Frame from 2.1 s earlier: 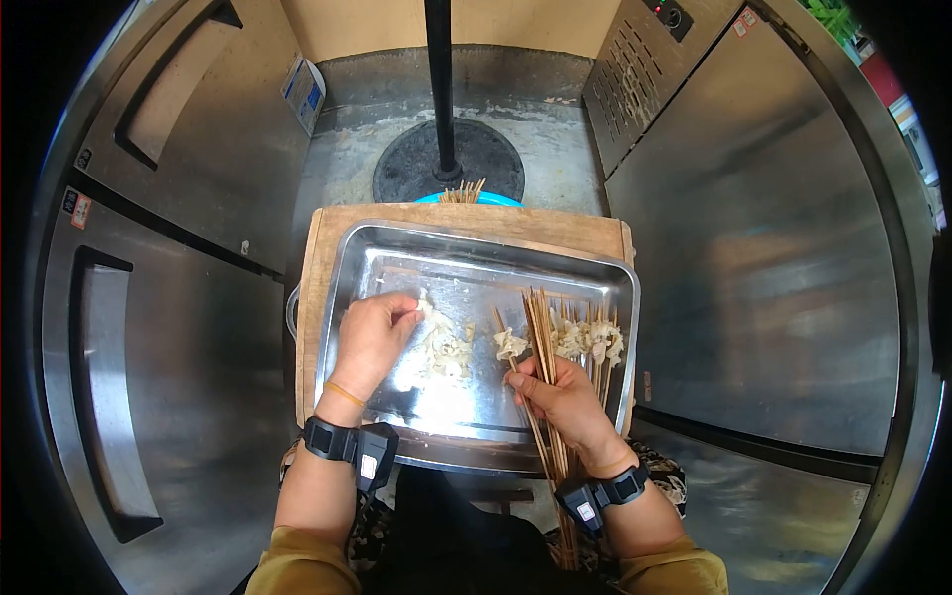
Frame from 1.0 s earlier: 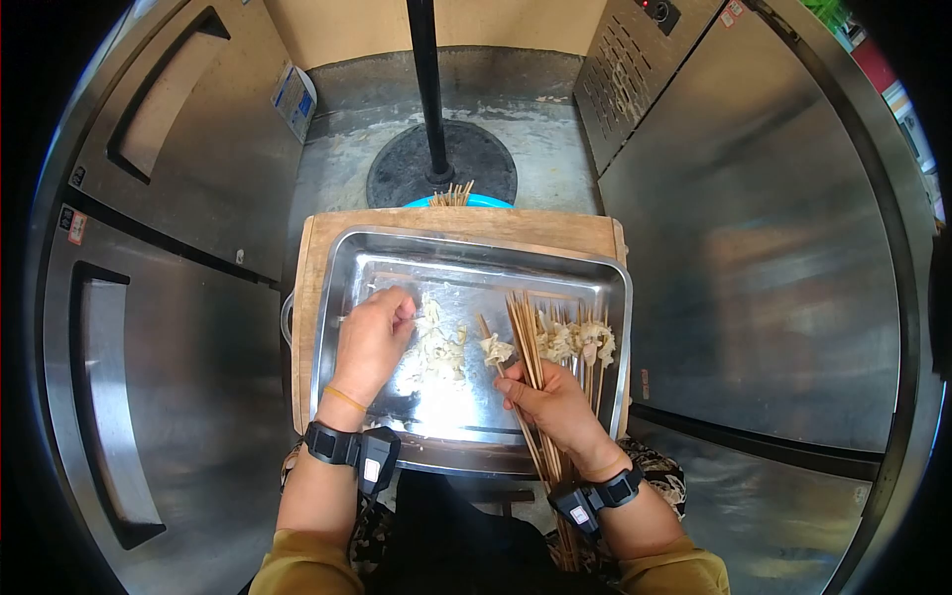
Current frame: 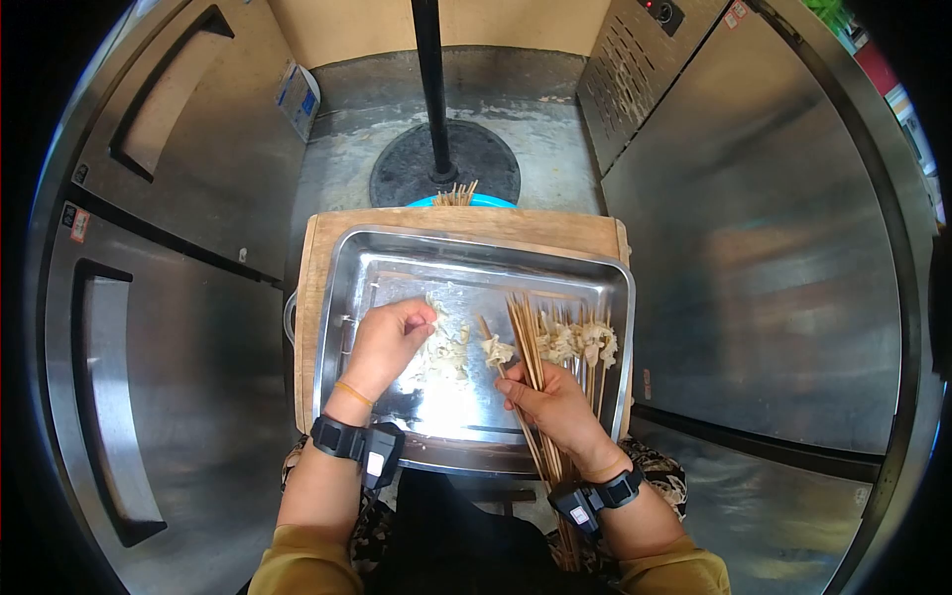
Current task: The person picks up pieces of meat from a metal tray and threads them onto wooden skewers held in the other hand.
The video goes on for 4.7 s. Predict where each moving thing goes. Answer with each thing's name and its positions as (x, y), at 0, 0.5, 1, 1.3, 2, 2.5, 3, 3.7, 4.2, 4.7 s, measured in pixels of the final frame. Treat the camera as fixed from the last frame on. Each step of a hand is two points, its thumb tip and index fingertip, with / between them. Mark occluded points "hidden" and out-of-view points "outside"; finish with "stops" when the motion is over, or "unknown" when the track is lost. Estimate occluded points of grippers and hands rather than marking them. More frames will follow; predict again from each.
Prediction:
pale meat piece: (433, 311) (432, 313) (460, 301) (462, 303) (472, 312) (468, 304) (475, 305) (492, 335) (505, 342) (505, 344)
left hand: (429, 332)/(429, 320) (430, 323)/(425, 318) (456, 307)/(459, 295) (459, 309)/(461, 296) (470, 318)/(471, 308) (468, 307)/(470, 302) (467, 309)/(475, 304) (484, 334)/(491, 331) (436, 313)/(436, 303) (428, 326)/(427, 318)
right hand: (502, 383)/(504, 382) (502, 383)/(505, 383) (491, 390)/(492, 390) (494, 387)/(494, 388) (497, 384)/(492, 382) (499, 382)/(500, 382) (496, 383)/(495, 385) (499, 382)/(500, 382) (515, 384)/(525, 372) (513, 382)/(522, 375)

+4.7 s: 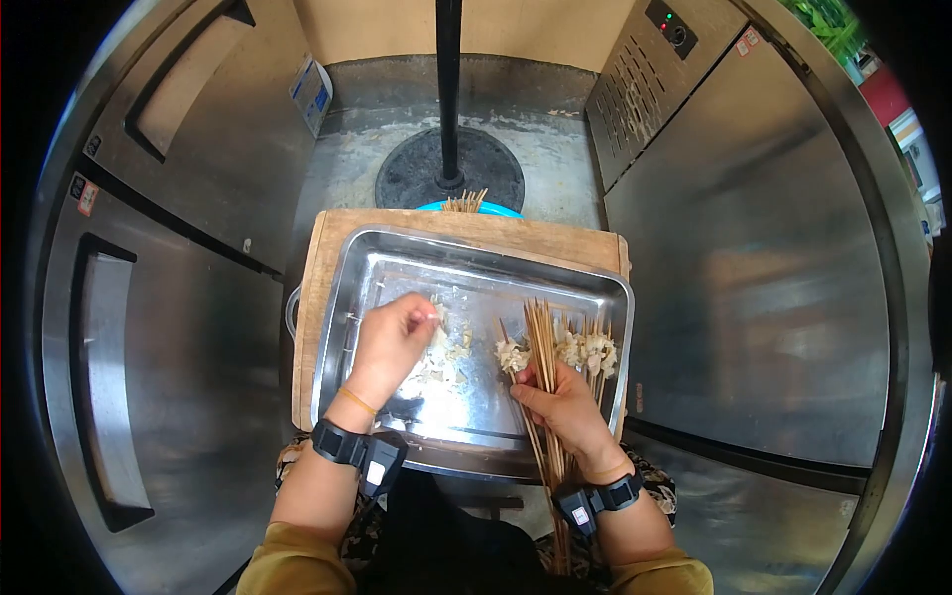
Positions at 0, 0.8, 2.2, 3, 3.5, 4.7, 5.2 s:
pale meat piece: hidden (434, 313) (449, 311) (466, 320) (472, 314) (506, 349) (499, 346)
left hand: (433, 328)/(433, 321) (430, 324)/(426, 313) (445, 318)/(450, 308) (467, 320)/(471, 315) (467, 316)/(473, 311) (490, 349)/(506, 336) (421, 356)/(418, 343)
right hand: (515, 387)/(524, 381) (514, 392)/(521, 386) (500, 393)/(497, 392) (498, 393)/(498, 391) (501, 392)/(496, 390) (515, 390)/(514, 384) (510, 385)/(508, 381)

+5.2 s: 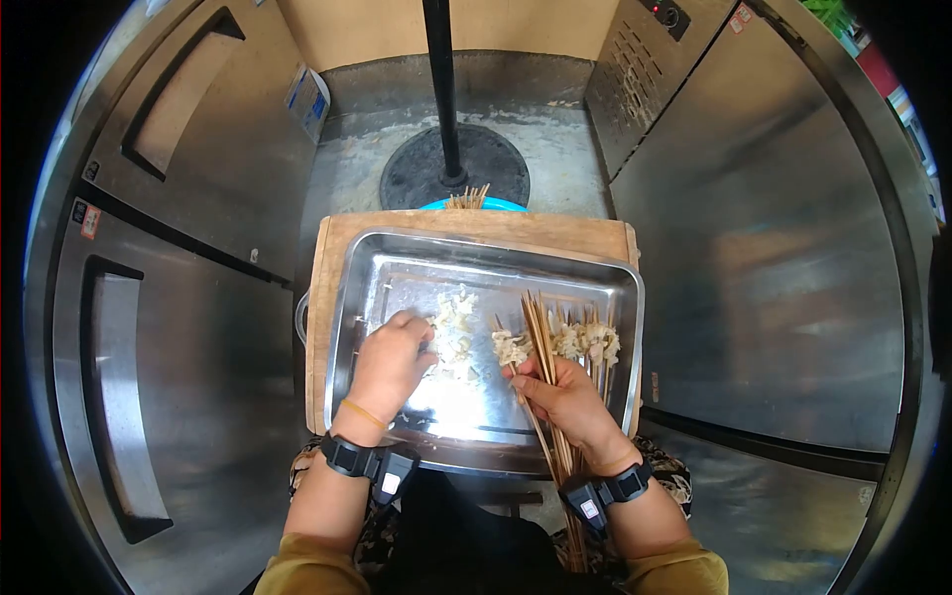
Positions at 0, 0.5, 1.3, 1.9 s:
pale meat piece: hidden (443, 325) (479, 315) (490, 317)
left hand: (429, 354)/(426, 342) (441, 331)/(443, 311) (464, 316)/(469, 301) (472, 322)/(477, 309)
right hand: (518, 380)/(517, 376) (515, 381)/(516, 377) (507, 390)/(502, 390) (510, 386)/(509, 386)

